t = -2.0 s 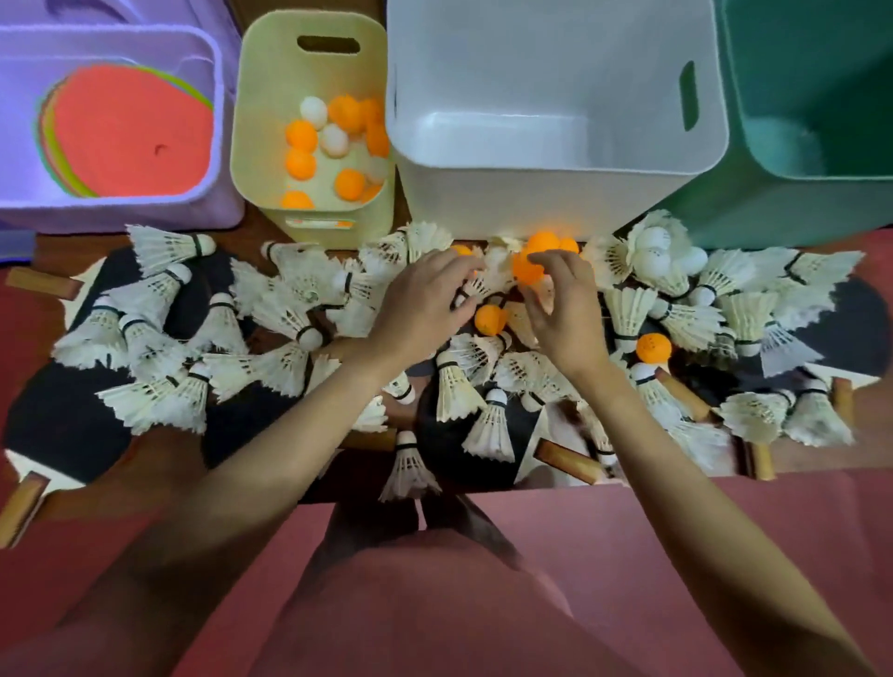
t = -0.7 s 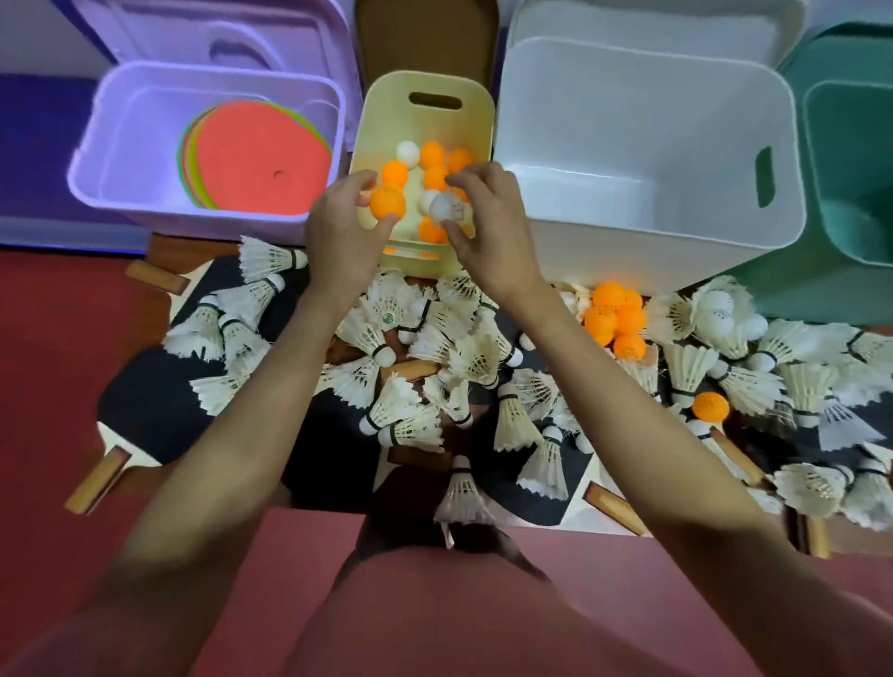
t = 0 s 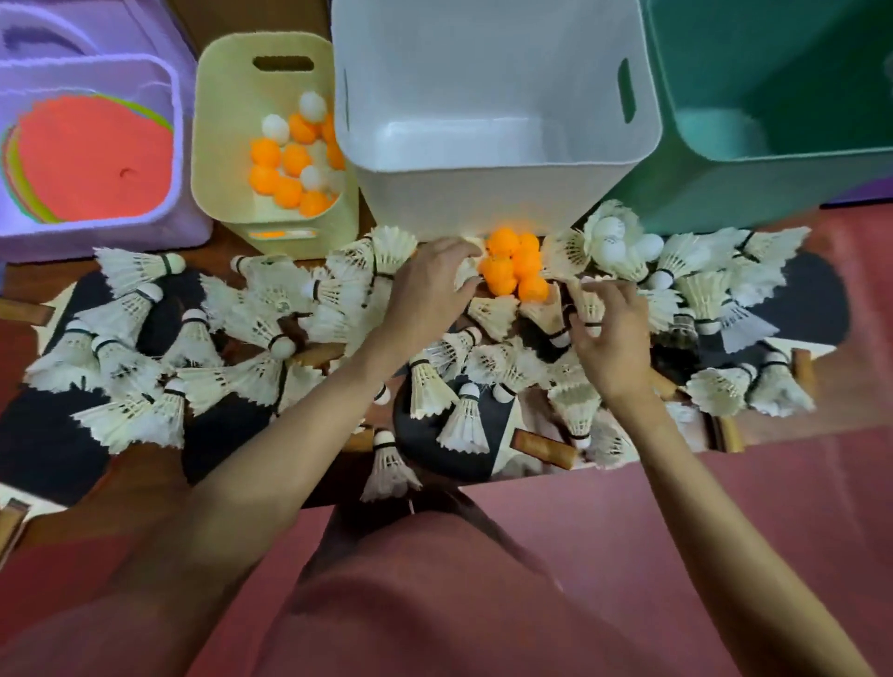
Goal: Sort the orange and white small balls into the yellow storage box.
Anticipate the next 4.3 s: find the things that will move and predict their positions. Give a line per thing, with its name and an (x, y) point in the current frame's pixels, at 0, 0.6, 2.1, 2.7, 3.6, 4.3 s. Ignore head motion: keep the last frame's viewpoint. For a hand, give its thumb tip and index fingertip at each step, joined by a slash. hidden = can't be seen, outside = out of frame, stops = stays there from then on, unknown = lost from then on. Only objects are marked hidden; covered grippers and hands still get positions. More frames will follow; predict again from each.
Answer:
orange ball: hidden hidden hidden hidden (492, 282) (529, 286)
left hand: (476, 278)/(478, 249) (507, 283)/(500, 250) (408, 256)/(410, 237) (410, 261)/(424, 250) (236, 185)/(218, 164) (461, 254)/(467, 234)
right hand: (575, 315)/(584, 290) (624, 338)/(627, 311) (502, 256)/(501, 227) (509, 251)/(507, 227) (289, 185)/(284, 156) (527, 287)/(543, 270)

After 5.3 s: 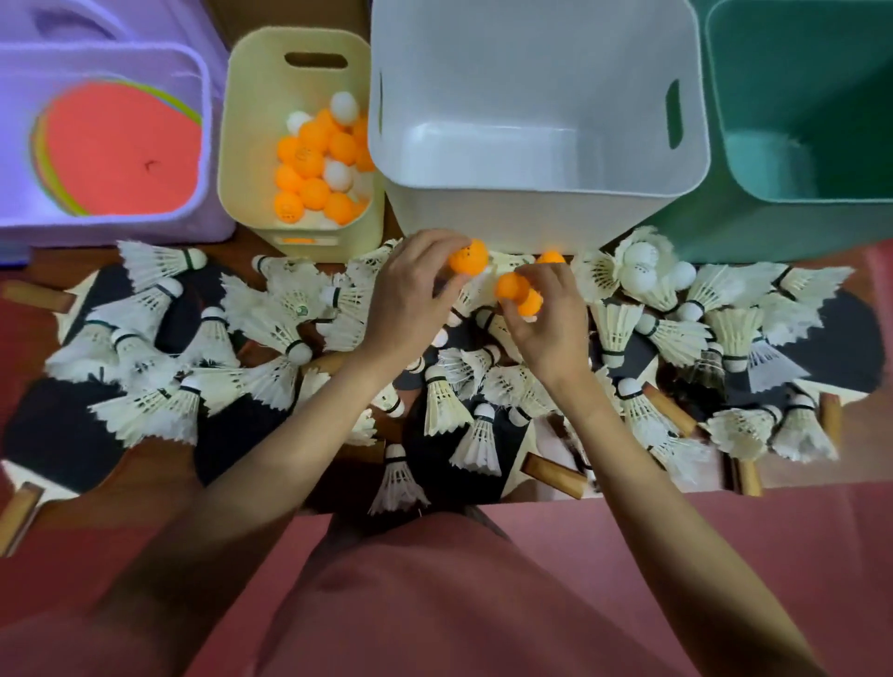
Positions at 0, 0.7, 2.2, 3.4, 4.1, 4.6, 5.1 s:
orange ball: (469, 258) (253, 204) hidden hidden hidden hidden hidden
orange ball: (551, 260) (551, 260) (612, 295) (332, 182) hidden hidden hidden
white ball: (642, 257) (642, 257) (642, 257) (642, 257) (642, 257) (642, 257) (542, 256)
left hand: (466, 272)/(463, 241) (264, 195)/(257, 166) (515, 299)/(527, 297) (259, 170)/(248, 140) (456, 274)/(464, 254) (485, 274)/(484, 280) (500, 273)/(488, 264)
right hand: (505, 293)/(516, 274) (338, 222)/(337, 196) (608, 304)/(623, 288) (316, 186)/(318, 159) (553, 307)/(547, 281) (591, 272)/(598, 246) (631, 278)/(644, 255)

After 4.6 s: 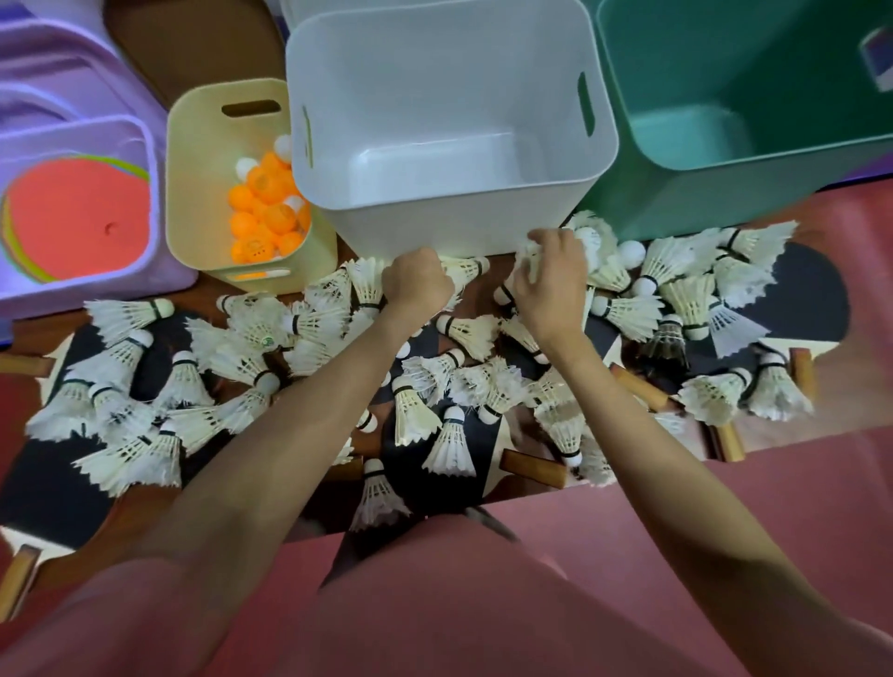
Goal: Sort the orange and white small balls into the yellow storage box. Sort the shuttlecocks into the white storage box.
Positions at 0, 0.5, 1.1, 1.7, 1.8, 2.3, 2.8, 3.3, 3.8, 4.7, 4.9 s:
white ball: hidden (439, 269) (237, 245) (229, 251) stops
white ball: (586, 240) (482, 254) (320, 275) hidden hidden hidden hidden hidden hidden hidden hidden
white ball: (579, 251) (579, 251) (579, 251) (579, 251) (579, 251) (579, 251) (588, 242) (585, 245) (470, 282) (273, 226) (273, 226)
white ball: (631, 254) (631, 254) (631, 254) (631, 254) (631, 254) (631, 254) (627, 253) (614, 259) (558, 273) (299, 224) (299, 224)
left hand: (434, 280)/(434, 287) (448, 278)/(435, 270) (226, 261)/(197, 240) (223, 240)/(227, 218) (273, 256)/(277, 234) (497, 285)/(496, 256) (573, 244)/(579, 238) (599, 253)/(589, 223) (488, 299)/(464, 268) (184, 242)/(181, 217) (231, 306)/(235, 286)
right hand: (531, 263)/(534, 237) (572, 263)/(581, 238) (315, 290)/(319, 260) (375, 285)/(371, 257) (447, 298)/(444, 275) (633, 303)/(634, 279) (658, 263)/(647, 235) (657, 261)/(646, 255) (561, 289)/(579, 267) (260, 253)/(268, 222) (332, 309)/(343, 287)

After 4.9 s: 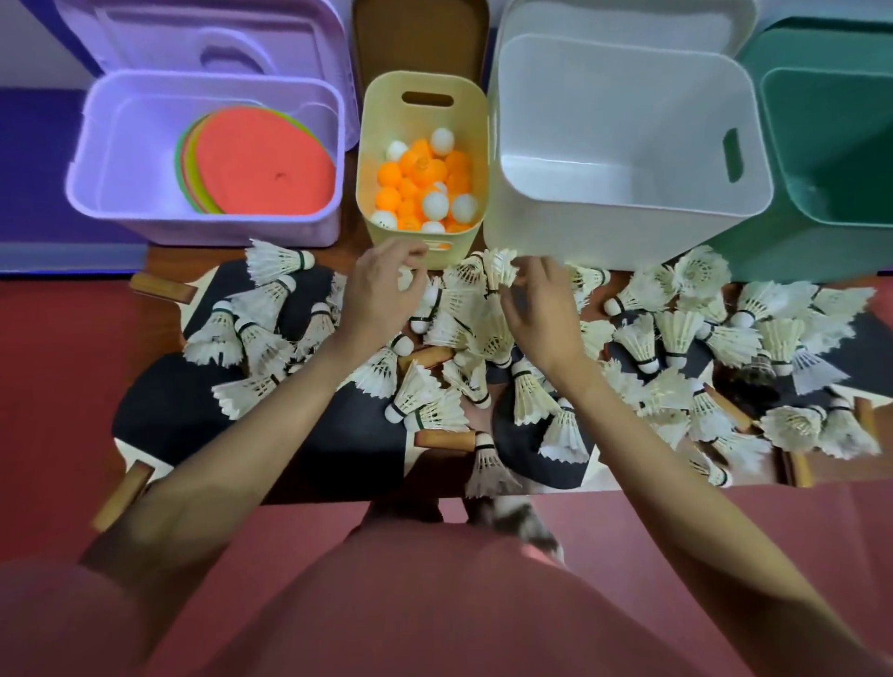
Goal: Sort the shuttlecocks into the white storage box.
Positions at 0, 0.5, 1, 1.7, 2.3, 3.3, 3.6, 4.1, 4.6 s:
stack of white shuttlecocks: hidden hidden (469, 305) (480, 331) (445, 380) (443, 369) (442, 366) (406, 375) (381, 387)
white shuttlecock: (488, 468) (488, 468) (488, 468) (488, 468) (488, 468) (535, 360) (486, 354) hidden hidden
left hand: (419, 266)/(423, 250) (438, 311)/(441, 288) (460, 319)/(473, 278) (463, 353)/(455, 305) (436, 409)/(418, 363) (441, 397)/(412, 352) (439, 397)/(415, 351) (401, 407)/(377, 364) (383, 417)/(356, 373)
right hand: (506, 285)/(515, 269) (532, 339)/(530, 341) (598, 327)/(596, 323) (532, 323)/(523, 325) (503, 391)/(500, 407) (567, 345)/(562, 354) (513, 343)/(509, 349) (478, 377)/(474, 381) (467, 414)/(475, 395)

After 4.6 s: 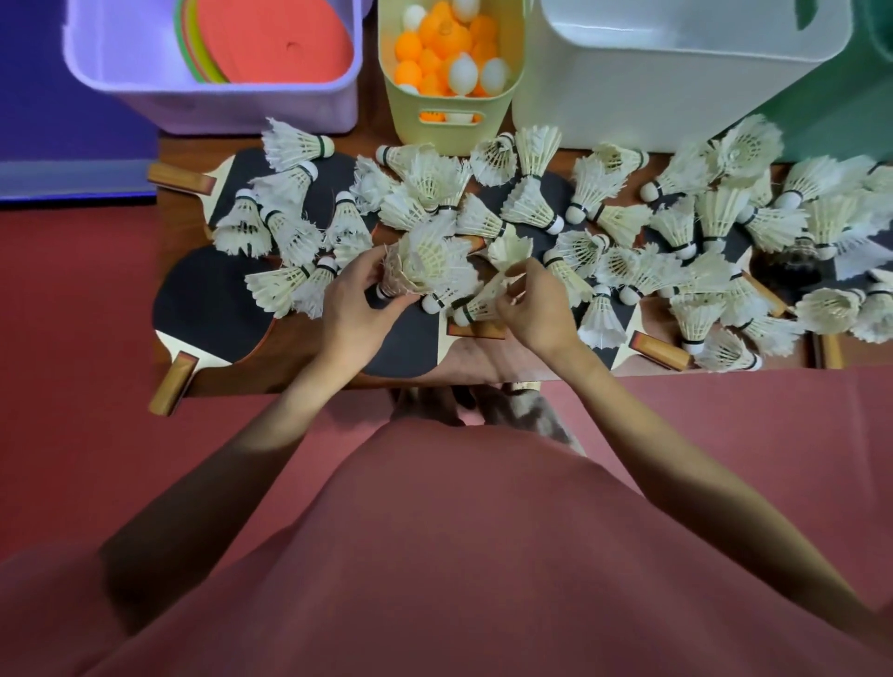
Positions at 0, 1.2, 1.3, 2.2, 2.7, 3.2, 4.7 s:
stack of white shuttlecocks: (419, 261) outside outside (576, 42) (589, 22) (579, 25) (579, 25)
left hand: (421, 293)/(391, 252) outside outside (556, 24)/(551, 14) outside (624, 101)/(628, 92) (566, 304)/(549, 251)
right hand: (503, 295)/(510, 277) outside outside (643, 13)/(636, 5) outside (687, 118)/(688, 82) (592, 255)/(593, 258)

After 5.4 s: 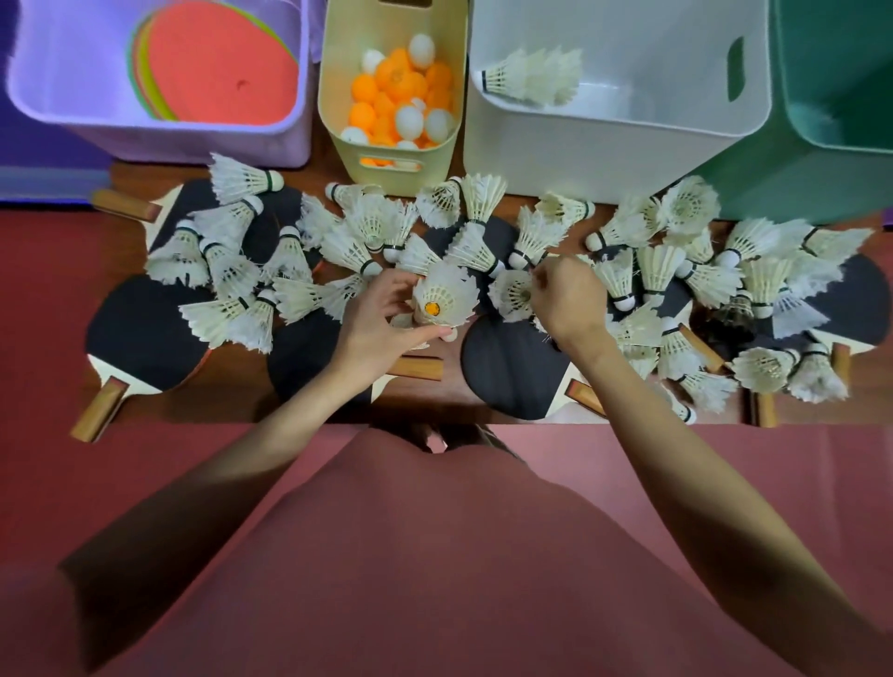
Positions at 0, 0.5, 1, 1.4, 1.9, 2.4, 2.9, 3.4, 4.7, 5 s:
stack of white shuttlecocks: (444, 297) (410, 270) (399, 250) (404, 243) (442, 198) (631, 39) (686, 1) (645, 40) (614, 83) (614, 83)
white shuttlecock: (513, 295) (456, 255) hidden hidden hidden hidden hidden hidden hidden hidden
white shuttlecock: (473, 250) (472, 249) (472, 249) (475, 246) (534, 148) hidden hidden hidden hidden hidden
left hand: (448, 334)/(421, 286) (421, 306)/(388, 254) (401, 295)/(364, 251) (406, 286)/(371, 242) (436, 241)/(404, 191) (601, 89)/(582, 20) (641, 53)/(637, 2) (611, 89)/(599, 55) (574, 42)/(581, 23) (432, 219)/(433, 200)
right hand: (548, 277)/(547, 289) (484, 242)/(480, 244) (489, 230)/(468, 221) (496, 244)/(489, 243) (570, 161)/(574, 169) (721, 51)/(708, 58) (743, 35)/outside (675, 69)/(679, 44) (597, 104)/(595, 71) (514, 262)/(505, 242)

